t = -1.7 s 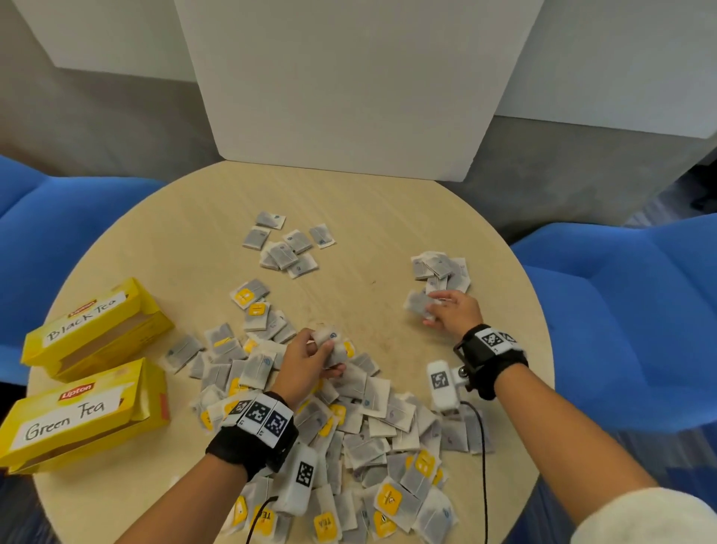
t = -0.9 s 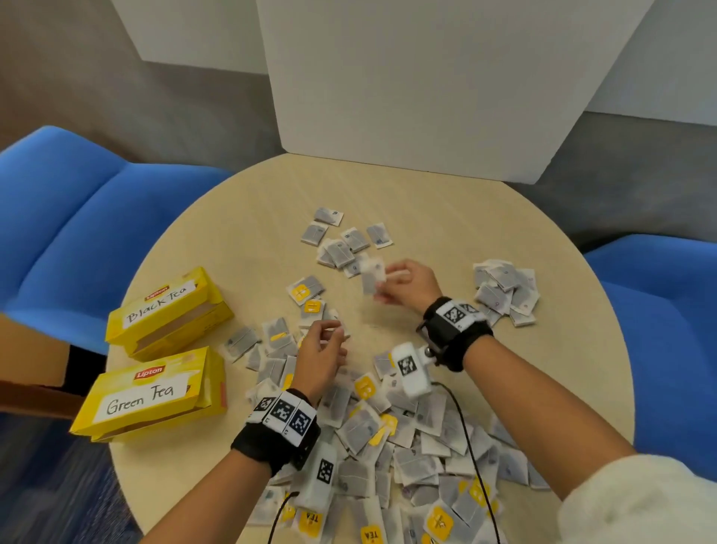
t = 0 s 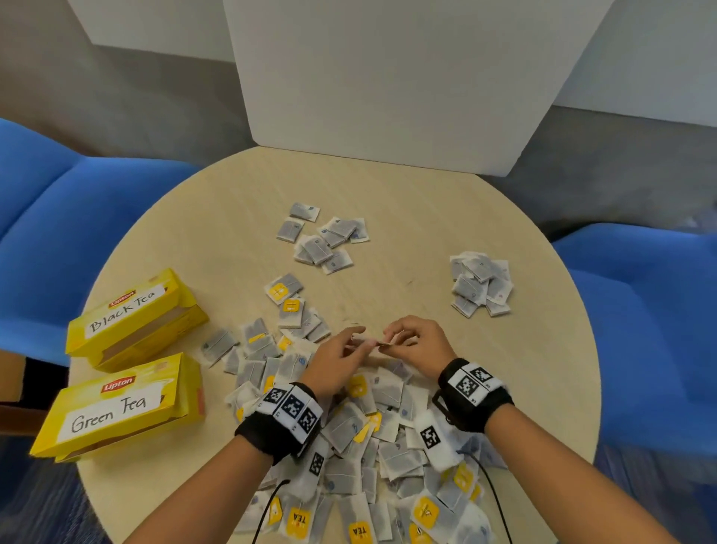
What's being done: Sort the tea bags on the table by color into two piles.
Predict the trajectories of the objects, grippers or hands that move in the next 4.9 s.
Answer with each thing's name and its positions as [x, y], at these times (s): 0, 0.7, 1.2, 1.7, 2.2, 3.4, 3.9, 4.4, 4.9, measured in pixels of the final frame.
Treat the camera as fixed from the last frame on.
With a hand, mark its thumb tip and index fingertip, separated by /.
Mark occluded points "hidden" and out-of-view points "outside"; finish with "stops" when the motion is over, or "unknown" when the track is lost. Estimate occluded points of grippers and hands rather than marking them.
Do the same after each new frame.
white tea bag with yellow tag: [370, 340] [382, 345] [379, 352] [323, 245] [317, 238] stops
white tea bag with yellow tag: hidden hidden hidden [399, 370] [401, 368] [420, 354] [471, 287] [479, 278] [481, 281]
white tea bag with yellow tag: hidden hidden hidden hidden hidden hidden [392, 338] [389, 330] [408, 348]
left hand: [373, 341]/[368, 326] [370, 350]/[366, 339] [368, 346]/[360, 344] [309, 249]/[318, 238] [305, 247]/[307, 235] [398, 360]/[400, 359] [382, 341]/[390, 347] [376, 337]/[373, 328] [400, 351]/[400, 344]
right hand: [380, 349]/[385, 344] [401, 354]/[395, 330] [386, 354]/[389, 337] [418, 365]/[414, 350] [400, 377]/[399, 360] [428, 353]/[425, 346] [473, 299]/[482, 298] [469, 286]/[482, 288] [408, 356]/[407, 347]

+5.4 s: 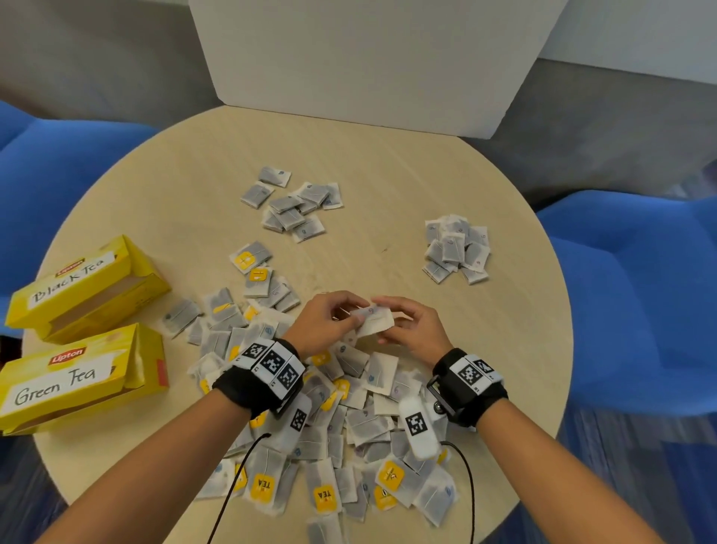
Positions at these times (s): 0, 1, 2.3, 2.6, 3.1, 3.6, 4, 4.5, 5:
white tea bag with yellow tag: [374, 321] [451, 235] [458, 245] stops
white tea bag: hidden [342, 301] [436, 254] stops
white tea bag: [380, 372] [380, 372] [380, 372] [380, 372] [373, 376] [358, 348] [314, 257] [301, 216] [303, 219]
white tea bag: hidden hidden hidden hidden hidden hidden [349, 358] [351, 356] [358, 310]
left hand: [361, 315]/[370, 307] [336, 308]/[338, 290] [333, 321]/[339, 307] [330, 352]/[336, 337] [336, 354]/[352, 340] [356, 355]/[364, 333] [312, 258]/[302, 241] [283, 216]/[293, 215] [301, 233]/[304, 222]
right hand: [379, 332]/[372, 302] [445, 248]/[452, 246] [435, 255]/[453, 258] [395, 323]/[402, 318] [367, 382]/[377, 365] [361, 351]/[367, 339] [376, 316]/[375, 304] [345, 368]/[354, 351] [365, 321]/[371, 304]

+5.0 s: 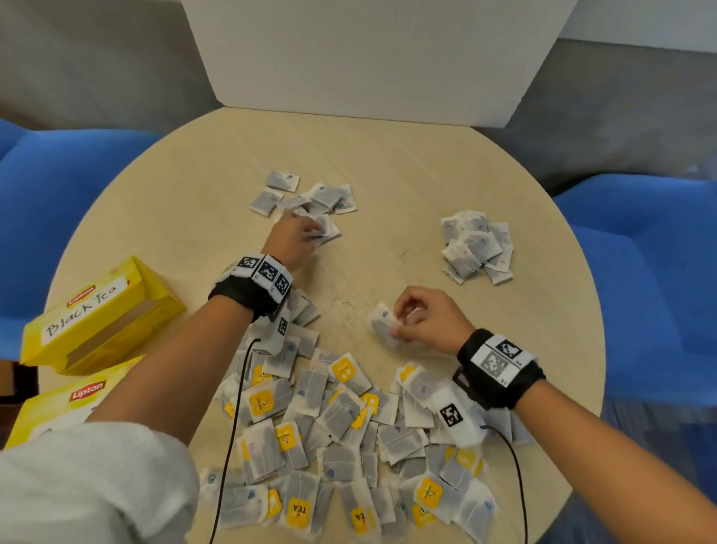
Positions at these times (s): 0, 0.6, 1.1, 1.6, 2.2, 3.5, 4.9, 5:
white tea bag: [385, 324] [341, 248] [308, 225] [307, 231] [307, 231] [307, 231] hidden hidden
white tea bag: [421, 387] [421, 387] [422, 385] [427, 357] [467, 257] [473, 265] stops
white tea bag with yellow tag: hidden hidden hidden [417, 384] [417, 384] [421, 371] [313, 231] [305, 250]
left hand: [316, 241]/[319, 229] [334, 246]/[332, 237] [300, 234]/[308, 230] [404, 323]/[408, 312] [386, 357]/[386, 344] [406, 369]/[406, 358] [332, 264]/[332, 240] [370, 306]/[382, 295]
right hand: [391, 333]/[397, 316] [401, 304]/[403, 279] [421, 395]/[424, 371] [422, 368]/[427, 354] [469, 266]/[485, 261] [425, 364]/[422, 371] [422, 428]/[429, 387] [422, 418]/[433, 387]

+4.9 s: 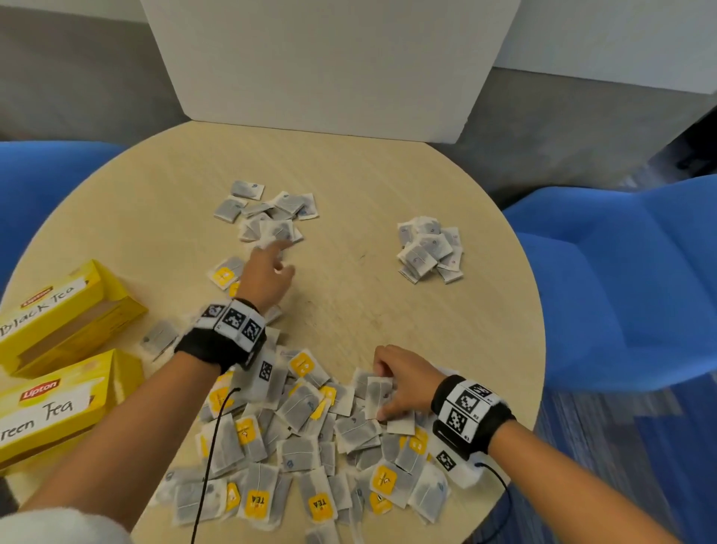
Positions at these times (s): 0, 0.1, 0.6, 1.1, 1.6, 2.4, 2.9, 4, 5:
white tea bag with yellow tag: [274, 234] [267, 253] stops
white tea bag: [379, 396] [381, 396] [426, 281] [421, 280] [421, 283] stops
white tea bag: [362, 384] [362, 384] [372, 385] [370, 366] [433, 284] [437, 266] [435, 265] hidden hidden
white tea bag: [401, 422] [401, 422] [401, 422] [401, 422] [407, 405] [348, 354] [359, 339] [402, 262] [401, 261]
white tea bag: hidden hidden hidden hidden hidden hidden hidden [289, 372] [264, 236]
left hand: [292, 264]/[293, 243] [328, 302]/[339, 292] [373, 391]/[373, 367] [372, 365]/[363, 350] [416, 397]/[404, 358] [346, 339]/[362, 336] [365, 328]/[360, 292] [284, 373]/[276, 378] [250, 245]/[253, 235]
right hand: [379, 417]/[383, 376] [378, 407]/[387, 376] [438, 282]/[450, 278] [423, 277]/[434, 282] [431, 281]/[440, 276] [429, 268]/[433, 264] [363, 337]/[362, 325] [394, 282]/[401, 266] [372, 339]/[360, 338]

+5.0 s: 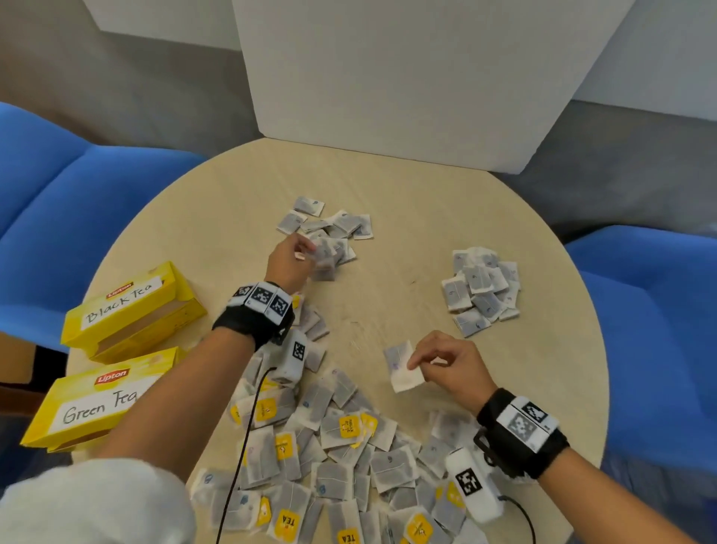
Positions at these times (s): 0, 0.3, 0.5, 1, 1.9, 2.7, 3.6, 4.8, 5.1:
white tea bag: [403, 366] [441, 326] [471, 300] [478, 282] hidden hidden hidden hidden hidden
white tea bag: hidden hidden hidden [342, 388] [421, 303] [483, 299] [483, 299] hidden hidden
white tea bag: hidden hidden hidden hidden [324, 385] [330, 234] [331, 235] hidden hidden
white tea bag: hidden hidden hidden hidden hidden [288, 364] [343, 334] hidden hidden
white tea bag: hidden hidden hidden hidden hidden [308, 350] [298, 365] [340, 240] [335, 246]
left hand: [307, 261]/[312, 252] [314, 253]/[317, 255] [325, 263]/[327, 260] [332, 389]/[345, 367] [308, 387]/[305, 387] [324, 235]/[311, 232] [299, 377]/[287, 357] [279, 304]/[281, 300] [302, 323]/[288, 306]
right hand: [420, 371]/[410, 370] [457, 336]/[446, 322] [483, 295]/[480, 291] [474, 290]/[479, 284] [423, 297]/[431, 298] [357, 348]/[357, 336] [353, 342]/[360, 332] [356, 248]/[349, 241] [361, 262]/[348, 243]

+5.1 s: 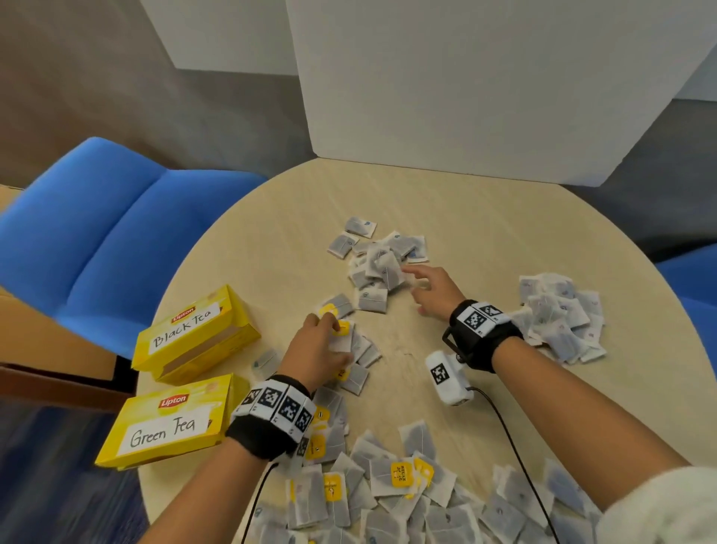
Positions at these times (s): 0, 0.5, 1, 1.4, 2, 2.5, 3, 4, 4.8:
white tea bag: [522, 328] [522, 328] [522, 328] [522, 328] [522, 328] [496, 321] [487, 324] stops
white tea bag: [388, 270] [402, 289] [402, 289] [402, 289] [402, 289] [402, 289] [402, 289] hidden hidden
white tea bag with yellow tag: [341, 335] [346, 330] [396, 352] [396, 346] [555, 299] hidden hidden hidden hidden
white tea bag with yellow tag: hidden hidden [353, 344] [365, 346] [353, 381] [359, 386] [382, 395] hidden hidden
white tea bag: hidden hidden hidden hidden [364, 372] [364, 372] [364, 372] [393, 303] [408, 311]
white tea bag: hidden hidden hidden hidden hidden hidden hidden [376, 387] [437, 387]
left hand: [352, 352]/[338, 333] [329, 320]/[340, 335] [337, 328]/[337, 328] [374, 355]/[364, 341] [344, 385]/[337, 356] [346, 385]/[350, 371] [363, 374]/[369, 372] [368, 351]/[364, 331] [420, 397]/[423, 377]
right hand: [415, 288]/[401, 268] [395, 324]/[387, 316] [389, 357]/[398, 356] [396, 357]/[403, 346] [551, 312]/[561, 298] [482, 337]/[492, 299] [383, 404]/[381, 399] [388, 303]/[398, 291] [441, 397]/[445, 391]

